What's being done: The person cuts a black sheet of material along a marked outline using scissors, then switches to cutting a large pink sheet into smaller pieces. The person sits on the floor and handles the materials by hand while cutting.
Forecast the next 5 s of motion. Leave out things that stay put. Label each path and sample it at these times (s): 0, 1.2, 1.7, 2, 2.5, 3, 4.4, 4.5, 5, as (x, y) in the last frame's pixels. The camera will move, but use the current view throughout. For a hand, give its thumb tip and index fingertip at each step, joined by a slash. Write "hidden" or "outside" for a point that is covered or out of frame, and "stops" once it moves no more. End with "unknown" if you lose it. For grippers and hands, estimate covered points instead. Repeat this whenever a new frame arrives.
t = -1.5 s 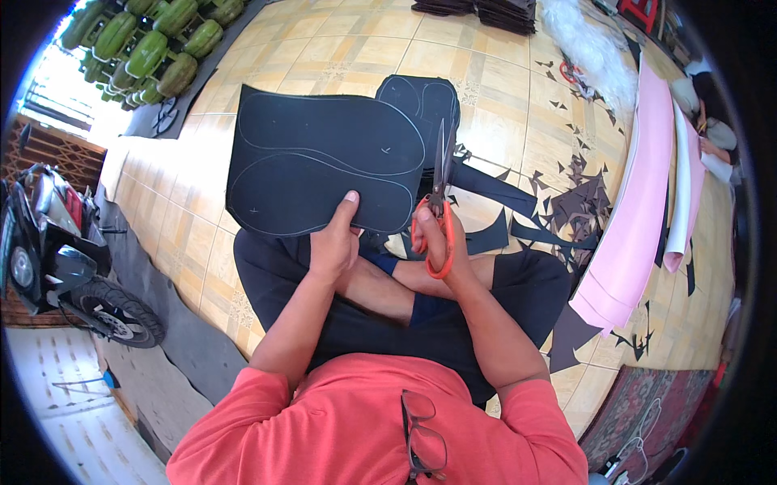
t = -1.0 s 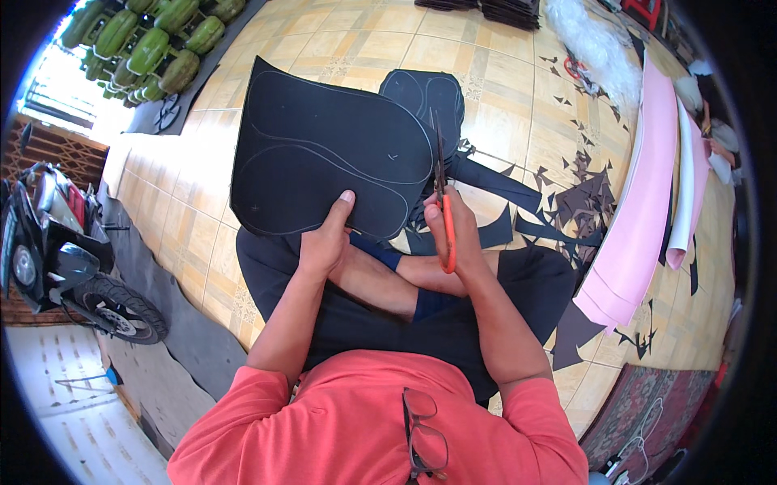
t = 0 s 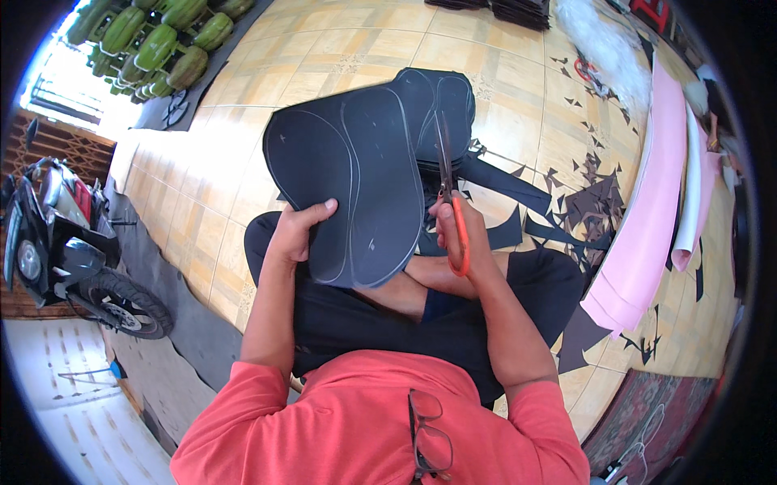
orange-handled scissors: (449, 196) (454, 194) (479, 175) (472, 174) (471, 175) (471, 172) (461, 193) (459, 195) (450, 193)
black sheet with sole outlines: (347, 182) (341, 199) (427, 92) (423, 88) (448, 103) stops
black sheet with sole outlines: hidden hidden (316, 152) (316, 152) (326, 157) (324, 152) (333, 139) stops
left hand: (333, 202)/(334, 185) (310, 209)/(317, 189) (388, 132)/(379, 123) (395, 141)/(386, 134) (335, 185)/(304, 176) (292, 165)/(293, 165) (340, 211)/(331, 184) (333, 207)/(324, 180) (320, 200)/(312, 177)
right hand: (439, 204)/(444, 220) (460, 198)/(452, 231) (460, 174)/(460, 185) (452, 175)/(456, 184) (450, 179)/(457, 187) (451, 176)/(456, 184) (445, 201)/(449, 208) (445, 201)/(447, 214) (442, 200)/(442, 216)

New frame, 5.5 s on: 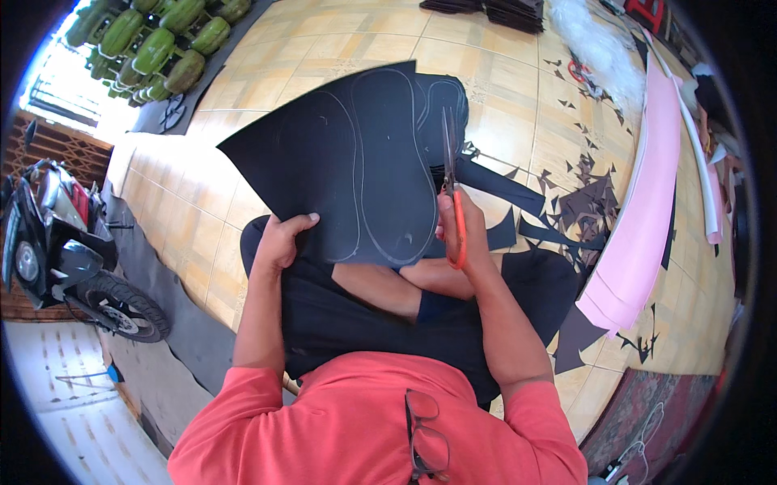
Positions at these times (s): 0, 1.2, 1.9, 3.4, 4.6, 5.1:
orange-handled scissors: (452, 188) (444, 205) (481, 186) (436, 202) (426, 209) (420, 212)
black sheet with sole outlines: (346, 170) (322, 201) (345, 193) (324, 134) (322, 138) (330, 152)
left hand: (315, 217)/(312, 195) (263, 220)/(267, 206) (251, 188)/(290, 187) (335, 185)/(325, 159) (308, 181)/(307, 155) (311, 189)/(313, 170)
right hand: (442, 196)/(440, 207) (436, 214)/(450, 231) (453, 203)/(444, 196) (428, 208)/(428, 229) (419, 217)/(422, 241) (413, 220)/(423, 240)

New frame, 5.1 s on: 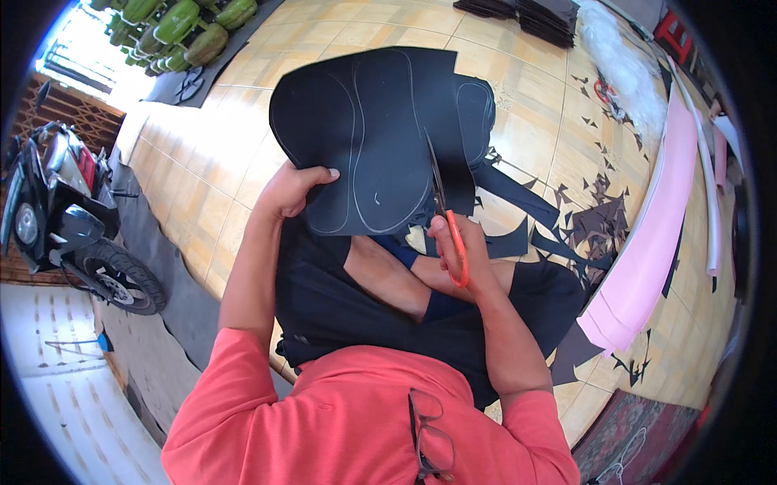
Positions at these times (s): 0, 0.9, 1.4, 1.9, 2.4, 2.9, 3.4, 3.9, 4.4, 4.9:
orange-handled scissors: (443, 211) (453, 205) (459, 203) (464, 201) (478, 200) (501, 187) (533, 147) (514, 165) (509, 180) (517, 177)
black sheet with sole outlines: (362, 139) (389, 170) (395, 183) (390, 188) (378, 179) (399, 163) (446, 106) (449, 117) (454, 116) (465, 100)
stack of trimmed black sheets: (477, 121) (477, 121) (477, 121) (477, 121) (477, 121) (477, 121) (477, 121) (477, 121) (458, 119) (469, 104)
long black offcut strip: (518, 196) (518, 196) (518, 196) (518, 196) (518, 196) (518, 196) (518, 196) (518, 196) (518, 196) (516, 145)
left hand: (335, 175)/(338, 156) (360, 208)/(363, 190) (364, 227)/(372, 204) (350, 232)/(364, 212) (334, 204)/(348, 189) (364, 177)/(370, 164) (418, 131)/(401, 110) (409, 134)/(385, 117) (403, 144)/(414, 167) (434, 143)/(426, 142)
right hand: (436, 218)/(442, 240) (443, 211)/(441, 225) (446, 207)/(446, 222) (457, 203)/(451, 228) (482, 202)/(480, 238) (489, 187)/(476, 201) (511, 145)/(513, 159) (496, 178)/(501, 183) (498, 189)/(511, 200) (508, 185)/(522, 200)

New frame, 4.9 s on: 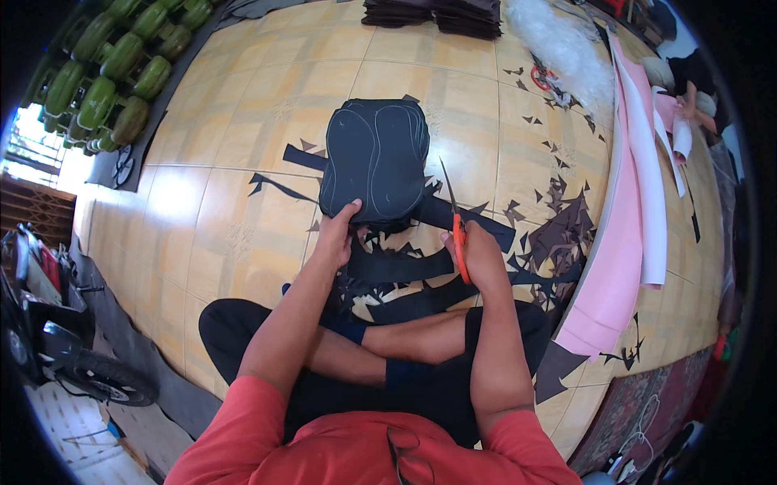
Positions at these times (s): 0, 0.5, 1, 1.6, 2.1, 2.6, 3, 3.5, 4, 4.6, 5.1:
orange-handled scissors: (456, 218) (503, 173) (516, 118) (599, 267) (626, 319) (656, 274) (544, 258) (559, 266) (604, 274) (575, 280) (559, 198)
black sheet with sole outlines: (375, 158) (438, 115) (473, 73) (475, 60) stops
stack of trimmed black sheets: (376, 170) (443, 117) (477, 79) (474, 72) stops
long black offcut strip: (439, 213) (518, 177) (542, 130) (537, 123) stops
bundle of long pink sheets: (614, 230) (614, 230) (614, 230) (614, 230) (617, 237) (597, 218) (604, 203) (609, 205) (593, 203) (558, 177) (464, 147)
left hand: (358, 201)/(352, 198) (425, 152)/(411, 145) (466, 95)/(452, 97) (493, 160)/(474, 149) (564, 301)/(558, 290) (542, 267)/(543, 256) (533, 244)/(532, 238) (553, 255)/(543, 220) (515, 233)/(515, 231) (429, 158)/(434, 151) (268, 185)/(254, 165)
right hand: (447, 233)/(467, 242) (479, 173)/(487, 185) (495, 119)/(500, 130) (587, 265)/(599, 263) (620, 317)/(627, 325) (646, 262)/(648, 268) (558, 266)/(563, 252) (553, 275)/(567, 263) (595, 284)/(609, 287) (554, 286)/(560, 288) (548, 205)/(551, 210)

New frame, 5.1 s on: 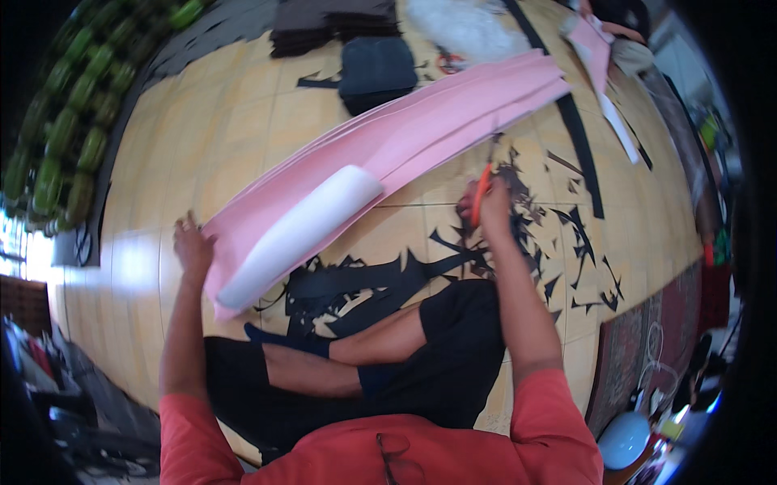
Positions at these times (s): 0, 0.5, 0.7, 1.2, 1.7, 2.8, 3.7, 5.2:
orange-handled scissors: (487, 173) (491, 151) (497, 188) (509, 239) (391, 253) (369, 326) (329, 356) (357, 393)
bundle of long pink sheets: (382, 152) (344, 187) (343, 201) (331, 247) (328, 247) (383, 257) stops
large notched pink sheet: hidden (315, 214) (316, 227) (316, 240) (306, 248) (289, 255) (259, 321) (300, 308)
left hand: (213, 233)/(197, 217) (303, 294)/(323, 267) (288, 289)/(306, 264) (338, 319)/(334, 284) (339, 318)/(336, 294) (287, 323)/(279, 302) outside/(274, 473) (239, 248)/(244, 222)
right hand: (477, 183)/(482, 187) (483, 150)/(488, 151) (487, 183)/(493, 181) (486, 235)/(487, 239) (373, 267)/(383, 265) (372, 324)/(356, 344) (321, 367)/(336, 379) (346, 410)/(360, 411)

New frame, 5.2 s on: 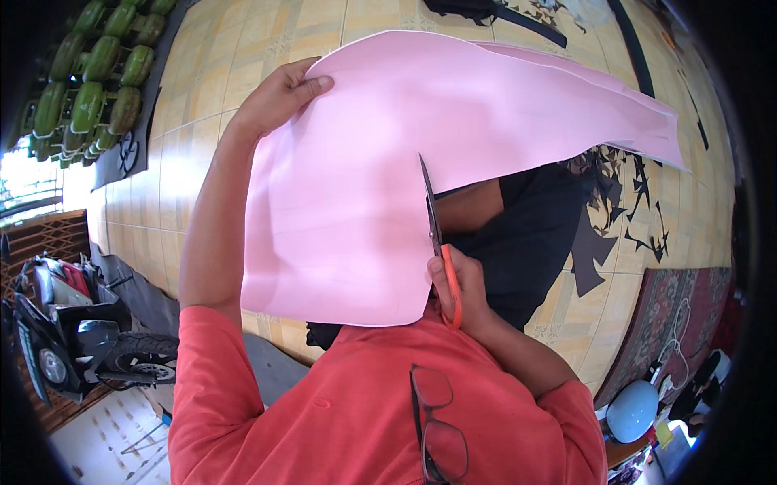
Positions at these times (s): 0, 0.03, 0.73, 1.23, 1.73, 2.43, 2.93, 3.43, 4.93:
orange-handled scissors: (438, 245) (439, 247) (438, 228) (438, 236) (438, 237) (436, 228) (432, 199) (422, 166) (466, 154)
large notched pink sheet: (388, 152) (389, 151) (379, 153) (375, 161) (384, 178) (376, 182) (379, 182) (377, 181) (533, 120)
left hand: (336, 82)/(337, 67) (336, 82)/(338, 67) (334, 87)/(336, 74) (325, 105)/(329, 96) (351, 120)/(356, 97) (352, 123)/(357, 113) (354, 138)/(357, 129) (358, 148)/(360, 143) (201, 94)/(214, 87)
right hand: (425, 263)/(437, 269) (425, 264)/(436, 270) (428, 245)/(437, 252) (427, 256)/(437, 265) (431, 255)/(424, 247) (427, 239)/(430, 253) (428, 212)/(428, 223) (419, 176)/(420, 193) (435, 190)/(442, 157)

